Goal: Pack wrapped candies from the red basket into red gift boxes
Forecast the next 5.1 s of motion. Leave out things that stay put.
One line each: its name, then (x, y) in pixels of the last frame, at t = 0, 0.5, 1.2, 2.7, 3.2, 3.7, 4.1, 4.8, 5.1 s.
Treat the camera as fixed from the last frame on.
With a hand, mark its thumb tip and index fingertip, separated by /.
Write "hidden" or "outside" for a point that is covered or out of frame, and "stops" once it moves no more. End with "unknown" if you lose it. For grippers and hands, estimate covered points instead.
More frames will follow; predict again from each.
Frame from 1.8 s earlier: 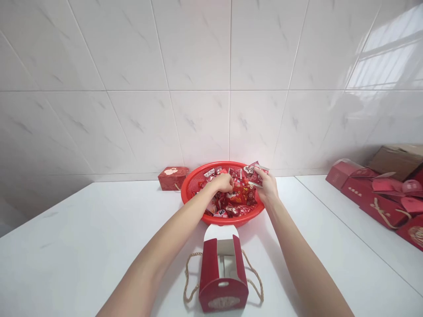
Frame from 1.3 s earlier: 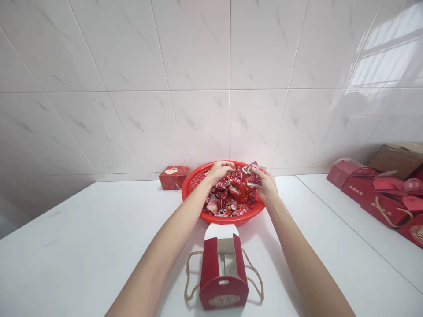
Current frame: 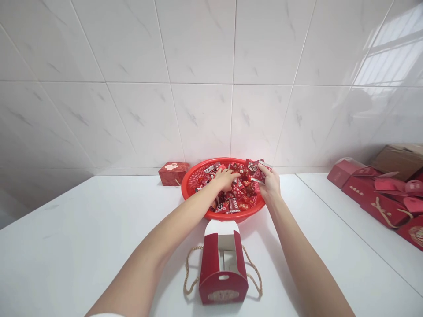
handful of wrapped candies: (256, 171) (256, 171) (256, 172) (255, 168) (252, 187) (231, 221) (227, 224) (210, 243) (216, 267)
orange-red wrapped candy: hidden hidden hidden (239, 188) (218, 203) (217, 249) hidden hidden hidden
left hand: (227, 188)/(240, 177) (235, 195)/(241, 195) (227, 196)/(231, 193) (238, 187)/(239, 185) (221, 202)/(216, 186) (210, 244)/(207, 249) (198, 246)/(209, 238) (202, 253)/(203, 250) (199, 255)/(205, 248)
right hand: (256, 164)/(260, 164) (255, 164)/(259, 164) (255, 163)/(258, 164) (256, 159)/(257, 160) (239, 190)/(241, 183) (222, 238)/(229, 235) (224, 237)/(240, 234) (206, 245)/(206, 246) (220, 256)/(213, 250)

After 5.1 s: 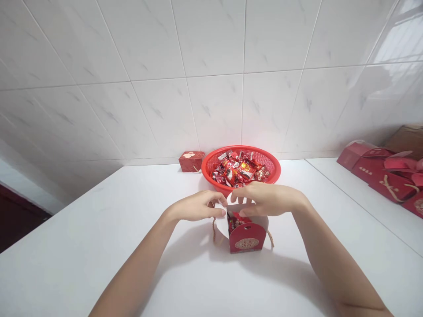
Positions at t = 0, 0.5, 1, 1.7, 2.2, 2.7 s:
red gift box with tan rope handles: (246, 230) (246, 229) (246, 230) (258, 242) (257, 235) (267, 226)
left hand: (225, 214)/(227, 211) (240, 214)/(236, 205) (232, 209)/(229, 206) (249, 243)/(249, 236) (257, 240)/(252, 230) (268, 240)/(264, 212)
right hand: (241, 213)/(235, 211) (260, 205)/(260, 202) (242, 229)/(254, 218) (269, 234)/(278, 232) (268, 238)/(262, 216) (270, 240)/(273, 206)

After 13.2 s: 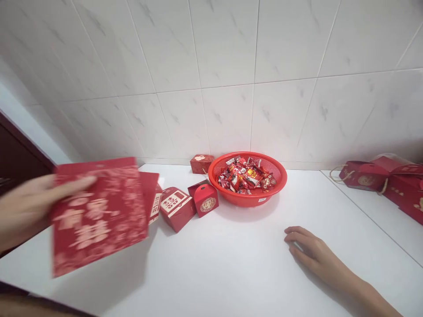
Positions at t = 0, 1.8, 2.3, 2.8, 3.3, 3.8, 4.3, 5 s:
tall red floral gift box: hidden (156, 251) (157, 251) (228, 243) (242, 237) (250, 227) (247, 231) (246, 233)
arched red gift box with dark red cord: (154, 203) (167, 190) stops
right hand: (291, 244)/(285, 246) (290, 237)/(285, 241) (288, 235)/(284, 240) (238, 286)/(245, 242) (232, 229)/(238, 219) (260, 214)/(250, 203) (258, 207)/(267, 215) (253, 172)/(253, 175)

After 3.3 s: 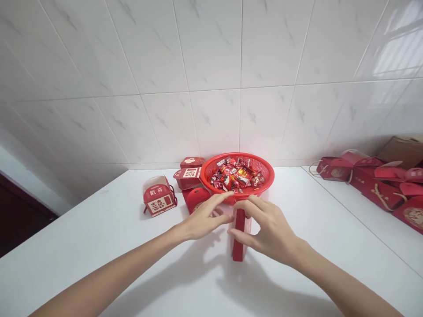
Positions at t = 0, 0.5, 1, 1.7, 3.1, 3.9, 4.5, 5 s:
tall red floral gift box: (241, 232) (247, 223) (243, 227) stops
small bunch of red and pink candies: hidden hidden hidden hidden (241, 176) (248, 167) stops
left hand: (234, 215)/(235, 193) (246, 202)/(239, 210) (233, 196)/(234, 198) (227, 184)/(232, 190) (240, 171)/(235, 173) (236, 166)/(233, 168) stops
right hand: (230, 226)/(235, 216) (255, 209)/(246, 200) (252, 203)/(260, 210) (244, 172)/(244, 175) (241, 181)/(239, 173) (248, 164)/(250, 163) (249, 158)/(253, 164) (250, 156)/(252, 166)

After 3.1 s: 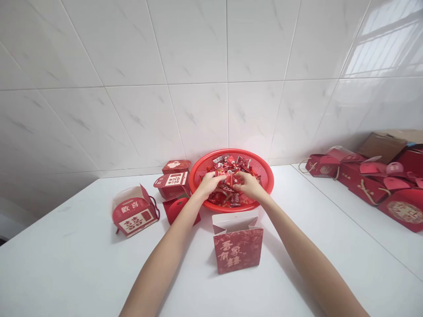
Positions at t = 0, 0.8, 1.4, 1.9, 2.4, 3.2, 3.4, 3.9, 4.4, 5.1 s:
small bunch of red and pink candies: (233, 180) (239, 170) (241, 168) (242, 171) (239, 175) (235, 175) (235, 176) (239, 169) (243, 168) (245, 169)
left hand: (231, 176)/(226, 177) (227, 170)/(224, 172) (228, 169)/(224, 170) (228, 172)/(224, 171) (231, 177)/(227, 169) (231, 170)/(225, 178) (232, 173)/(227, 178) (224, 166)/(216, 175) (223, 173)/(217, 169) (228, 207)/(235, 198)
right hand: (233, 186)/(231, 177) (240, 167)/(241, 166) (241, 161)/(245, 167) (242, 158)/(244, 169) (234, 164)/(240, 173) (228, 178)/(235, 176) (228, 178)/(232, 173) (237, 173)/(239, 172) (241, 169)/(244, 169) (241, 169)/(245, 167)

